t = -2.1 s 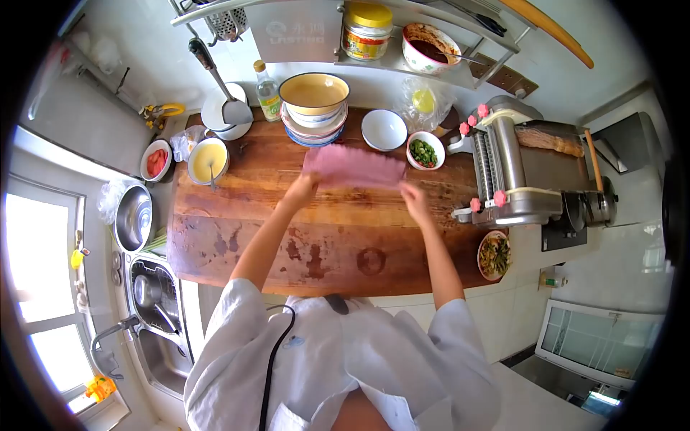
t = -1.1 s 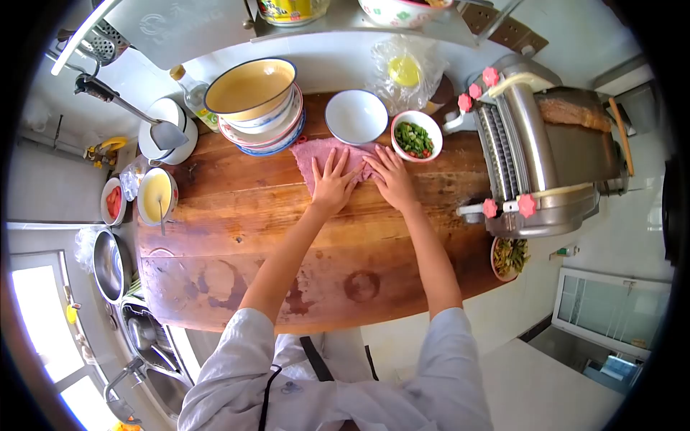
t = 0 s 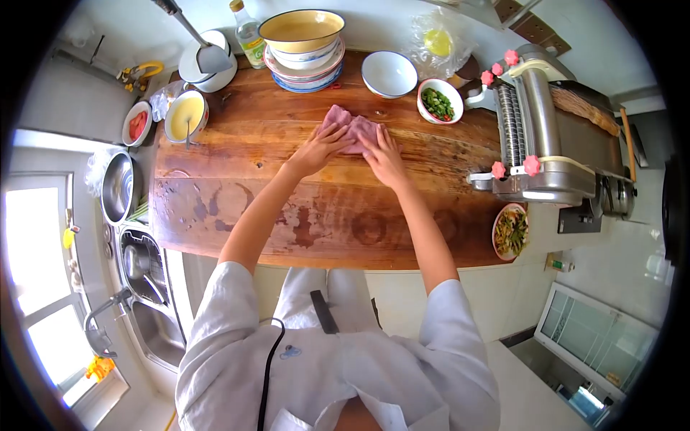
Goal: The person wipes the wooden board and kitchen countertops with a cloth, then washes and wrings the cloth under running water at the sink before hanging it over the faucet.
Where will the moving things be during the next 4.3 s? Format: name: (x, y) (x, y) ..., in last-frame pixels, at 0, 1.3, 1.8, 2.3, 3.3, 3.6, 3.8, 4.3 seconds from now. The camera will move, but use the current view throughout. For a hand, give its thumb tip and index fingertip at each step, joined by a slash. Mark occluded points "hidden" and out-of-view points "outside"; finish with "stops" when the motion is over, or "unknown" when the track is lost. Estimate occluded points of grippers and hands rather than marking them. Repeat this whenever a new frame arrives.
pink cloth: (351, 129) (271, 196) (233, 215) (212, 201) (217, 150) (182, 161) (163, 151) (169, 228)
left hand: (342, 151)/(355, 136) (261, 209)/(263, 190) (226, 240)/(229, 223) (211, 212)/(214, 199) (203, 171)/(200, 152) (165, 179)/(165, 162) (151, 166)/(149, 148) (159, 253)/(156, 238)
right hand: (366, 151)/(361, 135) (278, 213)/(278, 194) (238, 237)/(235, 220) (214, 216)/(219, 202) (218, 170)/(211, 154) (173, 181)/(168, 168) (154, 169)/(151, 159) (166, 254)/(161, 247)

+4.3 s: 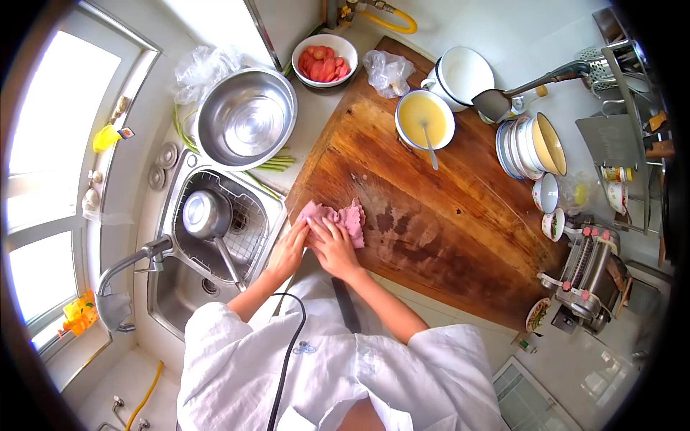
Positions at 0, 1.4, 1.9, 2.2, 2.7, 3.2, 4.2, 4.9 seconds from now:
pink cloth: (334, 222) (330, 202) (398, 231) (471, 265) (511, 318) (502, 306) (475, 271) (413, 306)
left hand: (300, 242)/(306, 223) (291, 208)/(297, 187) (384, 252)/(398, 234) (459, 284)/(473, 271) (507, 318)/(520, 315) (481, 269)/(495, 255) (449, 264)/(451, 247) (447, 259)/(452, 251)
right hand: (314, 249)/(307, 237) (297, 212)/(296, 195) (392, 256)/(394, 243) (472, 289)/(473, 283) (513, 319)/(520, 315) (481, 269)/(481, 257) (477, 277)/(480, 269) (414, 316)/(407, 313)

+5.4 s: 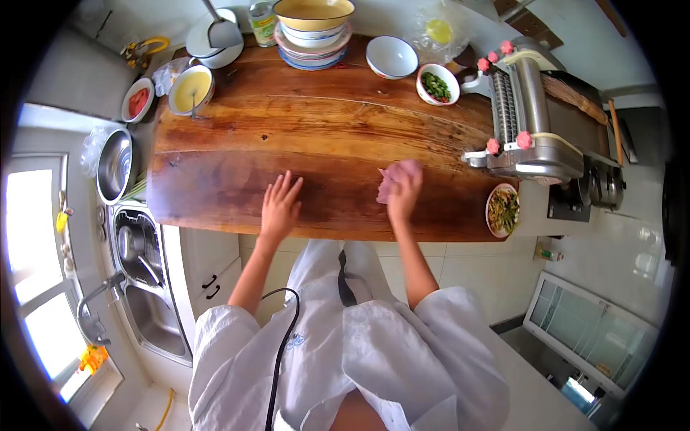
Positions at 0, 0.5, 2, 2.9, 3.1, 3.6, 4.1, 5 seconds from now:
pink cloth: (398, 180) (368, 134) (476, 204) (463, 210) stops
pink-rimmed plate of cooked vegetables: (502, 210) (502, 210) (502, 210) (502, 210) (504, 211) (469, 218) (353, 133) (262, 92)
left hand: (295, 202)/(299, 180) (311, 212)/(314, 188) (443, 225)/(449, 214) (485, 218)/(483, 200) (489, 219)/(487, 200) (449, 229)/(450, 204) (314, 144)/(313, 123) (253, 130)/(248, 120)
right hand: (395, 178)/(397, 165) (344, 126)/(346, 110) (478, 219)/(483, 206) (526, 212)/(514, 209) (531, 210)/(514, 210) (506, 217)/(483, 218) (410, 127)/(386, 136) (349, 136)/(349, 130)

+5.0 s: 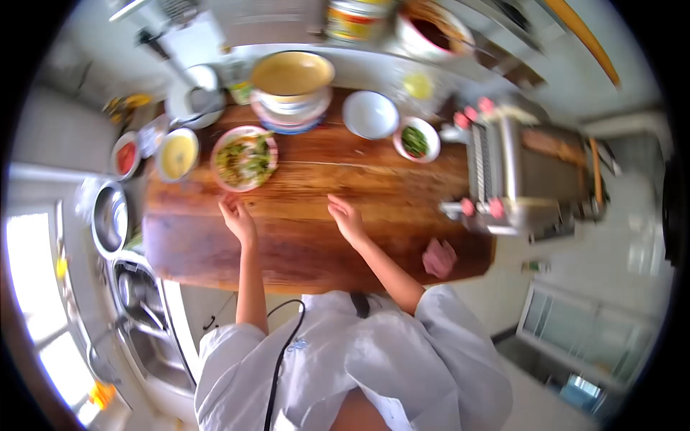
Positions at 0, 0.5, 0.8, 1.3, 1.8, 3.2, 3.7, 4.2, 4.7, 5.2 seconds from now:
pink cloth: (439, 258) (435, 252) (458, 256) (432, 265) (492, 251) (450, 271) (463, 240) (332, 305) (355, 244) (249, 255)
left hand: (240, 201)/(234, 191) (432, 260)/(436, 245) (440, 271)/(441, 261) (413, 274)/(411, 266) (434, 272)/(437, 268) (454, 265)/(457, 261) (418, 296)/(419, 291) (315, 324)/(317, 320) (275, 311)/(275, 304) (204, 282)/(201, 274)
right hand: (330, 206)/(330, 197) (428, 269)/(438, 252) (460, 268)/(461, 261) (433, 274)/(436, 266) (495, 257)/(497, 253) (453, 279)/(452, 273) (459, 249)/(468, 237) (331, 314)/(331, 300) (344, 256)/(358, 244) (241, 269)/(241, 253)

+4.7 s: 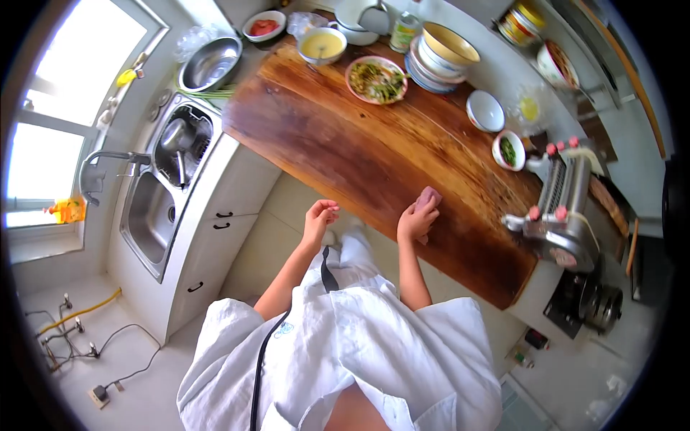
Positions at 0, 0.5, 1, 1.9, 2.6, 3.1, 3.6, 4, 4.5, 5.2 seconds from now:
pink cloth: (428, 201) (330, 150) (232, 116) (325, 141) (340, 162) (358, 143) (354, 160) (355, 160) (346, 165) (293, 130)
left hand: (330, 209)/(335, 203) (276, 148)/(278, 141) (211, 140)/(215, 136) (317, 135)/(317, 125) (325, 152)/(324, 138) (342, 134)/(351, 128) (321, 167)/(323, 160) (331, 146)/(320, 129) (322, 137)/(316, 131) (291, 123)/(302, 117)
right hand: (416, 205)/(436, 198) (321, 159)/(334, 141) (230, 128)/(229, 111) (334, 153)/(346, 134) (368, 164)/(373, 159) (399, 151)/(404, 141) (385, 205)/(390, 201) (382, 179)/(398, 181) (384, 215)/(381, 212) (303, 134)/(303, 123)

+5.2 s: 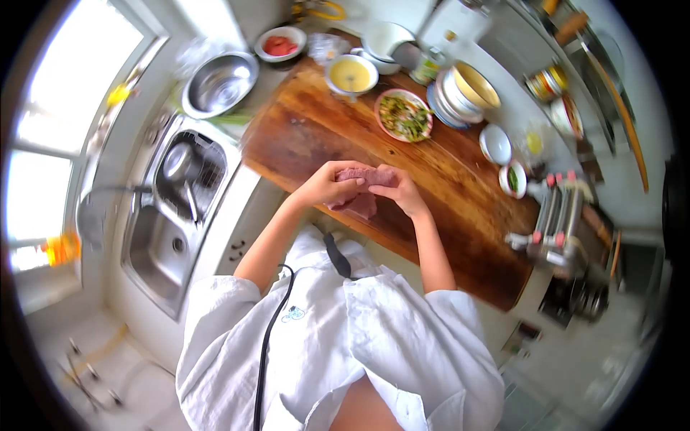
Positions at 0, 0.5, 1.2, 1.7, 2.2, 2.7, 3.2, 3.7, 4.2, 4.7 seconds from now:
pink cloth: (361, 189) (207, 296) (155, 362) (164, 335) (151, 314) (110, 273) (131, 309) (112, 259) (119, 263) (98, 249)
left hand: (363, 184)/(371, 176) (203, 308)/(195, 301) (147, 365)/(144, 361) (173, 349)/(165, 341) (156, 321)/(149, 315) (114, 278)/(108, 273) (139, 311)/(131, 310) (119, 262)/(111, 259) (116, 262)/(115, 265) (95, 252)/(94, 251)
right hand: (370, 192)/(368, 180) (216, 283)/(202, 283) (143, 345)/(143, 346) (179, 335)/(173, 333) (157, 321)/(150, 313) (113, 279)/(107, 272) (135, 312)/(128, 309) (116, 262)/(109, 258) (115, 255)/(110, 246) (105, 263)/(105, 245)

